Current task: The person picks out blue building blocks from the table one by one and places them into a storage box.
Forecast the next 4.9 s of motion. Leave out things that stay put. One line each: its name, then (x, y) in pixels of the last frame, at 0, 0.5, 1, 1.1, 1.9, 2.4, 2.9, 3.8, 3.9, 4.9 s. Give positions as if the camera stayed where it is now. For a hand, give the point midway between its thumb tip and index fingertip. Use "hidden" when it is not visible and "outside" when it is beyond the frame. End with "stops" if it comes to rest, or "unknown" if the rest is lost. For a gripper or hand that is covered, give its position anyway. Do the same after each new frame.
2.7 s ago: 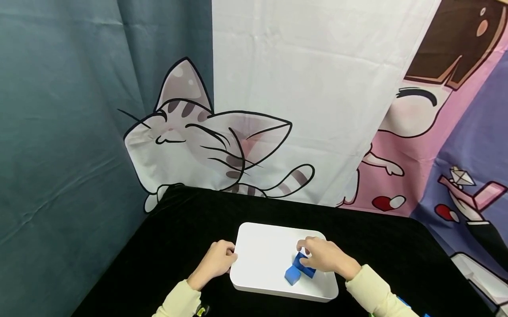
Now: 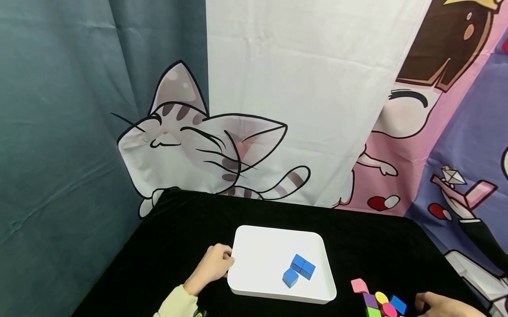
blue cube block: hidden hidden (412, 303) (412, 302) (388, 273) (363, 257) (343, 248) (315, 241) (313, 242) (309, 251)

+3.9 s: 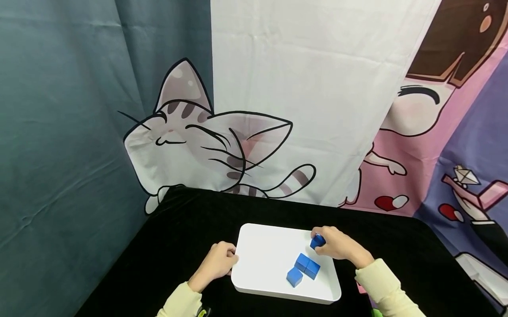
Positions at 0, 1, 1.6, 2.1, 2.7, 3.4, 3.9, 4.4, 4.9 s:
blue cube block: (317, 242) (313, 251) stops
right hand: (314, 247) (310, 256) (310, 257) (320, 249) (358, 270) (391, 293) (393, 302) stops

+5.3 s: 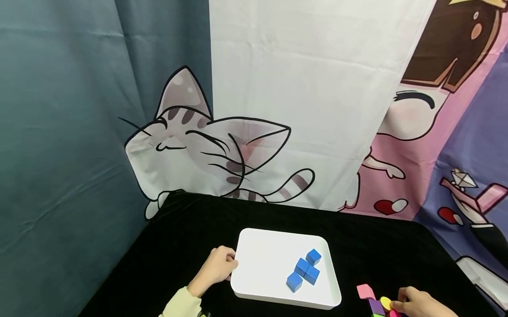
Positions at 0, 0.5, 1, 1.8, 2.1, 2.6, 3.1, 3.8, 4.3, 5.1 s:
blue cube block: hidden (402, 297) (388, 278) (345, 253) (332, 249) (306, 246) (292, 252) (288, 257) (288, 258) (289, 261)
right hand: (395, 309) (397, 303) (382, 283) (342, 258) (328, 254) (301, 249) (287, 255) (285, 261) (284, 262) (304, 256)

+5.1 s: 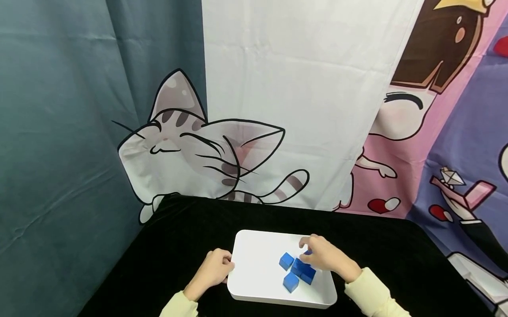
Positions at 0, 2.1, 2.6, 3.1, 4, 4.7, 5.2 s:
blue cube block: hidden hidden hidden hidden (392, 290) (352, 267) (323, 260)
right hand: (300, 256) outside unknown

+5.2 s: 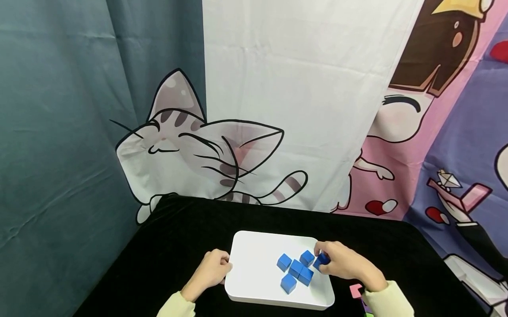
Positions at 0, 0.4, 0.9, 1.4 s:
blue cube block: (321, 262) (295, 263) (269, 270) (262, 273)
right hand: (317, 265) (291, 268) (266, 274) (259, 277)

